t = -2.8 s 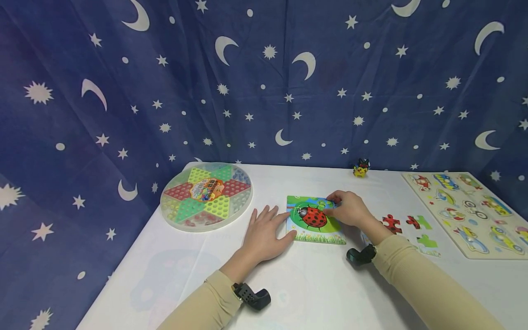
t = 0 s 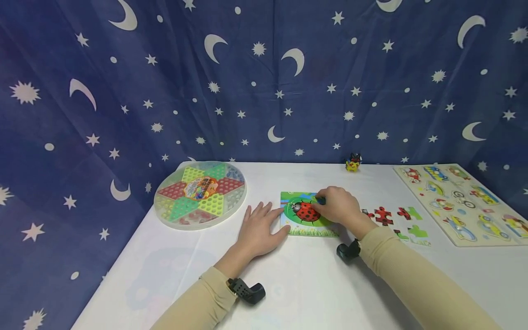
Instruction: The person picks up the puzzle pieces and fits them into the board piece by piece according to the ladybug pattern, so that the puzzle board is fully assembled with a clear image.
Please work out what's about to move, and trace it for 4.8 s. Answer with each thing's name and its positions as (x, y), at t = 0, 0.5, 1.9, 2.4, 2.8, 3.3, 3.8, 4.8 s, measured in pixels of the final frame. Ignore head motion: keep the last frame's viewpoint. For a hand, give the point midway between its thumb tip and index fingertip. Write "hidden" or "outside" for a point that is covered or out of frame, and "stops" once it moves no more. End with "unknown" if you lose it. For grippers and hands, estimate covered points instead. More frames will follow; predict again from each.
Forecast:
green puzzle piece with ladybug head: hidden hidden (361, 214) (361, 214) (361, 214) (362, 214) (360, 214) (348, 207)
right hand: (314, 202) (321, 199) (344, 200) (356, 202) (363, 211) (363, 217) (363, 217) (347, 210)

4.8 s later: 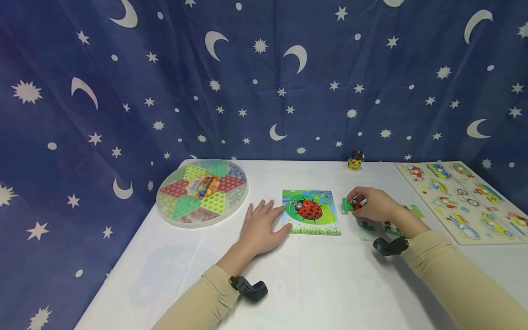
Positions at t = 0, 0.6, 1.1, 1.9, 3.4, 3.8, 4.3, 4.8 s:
green puzzle piece with ladybug head: (351, 205) (340, 205) (334, 207) (329, 209) (295, 208) stops
right hand: (349, 208) (339, 208) (331, 208) (324, 209) (298, 208) stops

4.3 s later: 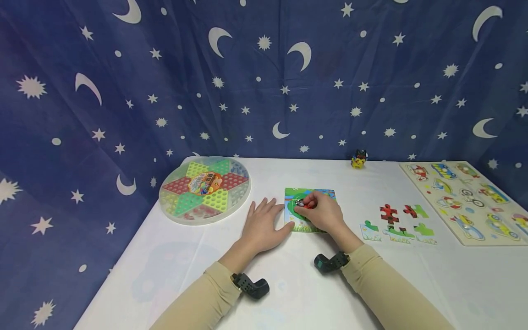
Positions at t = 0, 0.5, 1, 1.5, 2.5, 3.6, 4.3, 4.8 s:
red spotted puzzle piece: (389, 214) (389, 214) (389, 214) (389, 214) hidden (388, 212) (383, 205) (371, 201)
right hand: (300, 207) (300, 209) (301, 207) (316, 203) (352, 199) (387, 211) (380, 209) (369, 202)

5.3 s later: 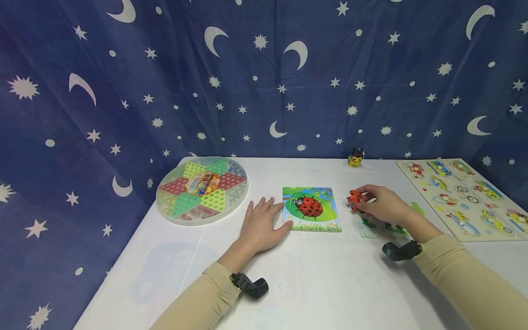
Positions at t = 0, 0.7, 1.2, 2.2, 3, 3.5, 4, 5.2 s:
red spotted puzzle piece: (356, 200) (337, 207) (326, 206) (313, 206) (311, 205) stops
right hand: (353, 199) (335, 207) (326, 207) (316, 205) (310, 208) (309, 210) stops

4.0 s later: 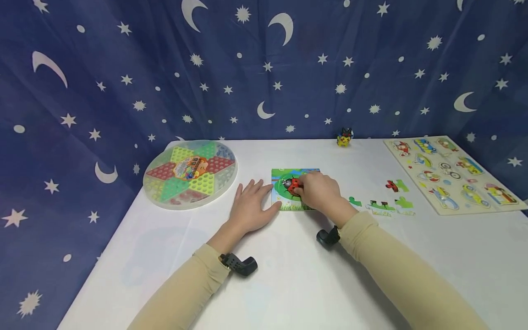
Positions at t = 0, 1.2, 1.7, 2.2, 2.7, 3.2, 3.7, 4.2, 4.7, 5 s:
right hand: (296, 190) (297, 193) (296, 190) (295, 189) (318, 182) (337, 182) (347, 182) (365, 181) (379, 181) (391, 179)

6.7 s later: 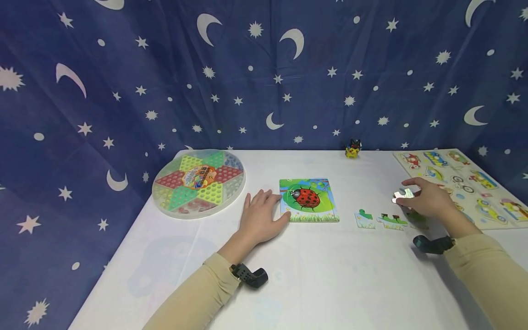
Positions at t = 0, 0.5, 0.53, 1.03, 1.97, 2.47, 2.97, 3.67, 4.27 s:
red and green puzzle piece: (403, 194) (395, 194) (393, 193) (376, 190) (351, 195) (343, 199) (337, 200) (331, 199) (326, 197)
right hand: (402, 195) (391, 193) (390, 193) (373, 190) (348, 193) (340, 197) (334, 198) (329, 197) (323, 197)

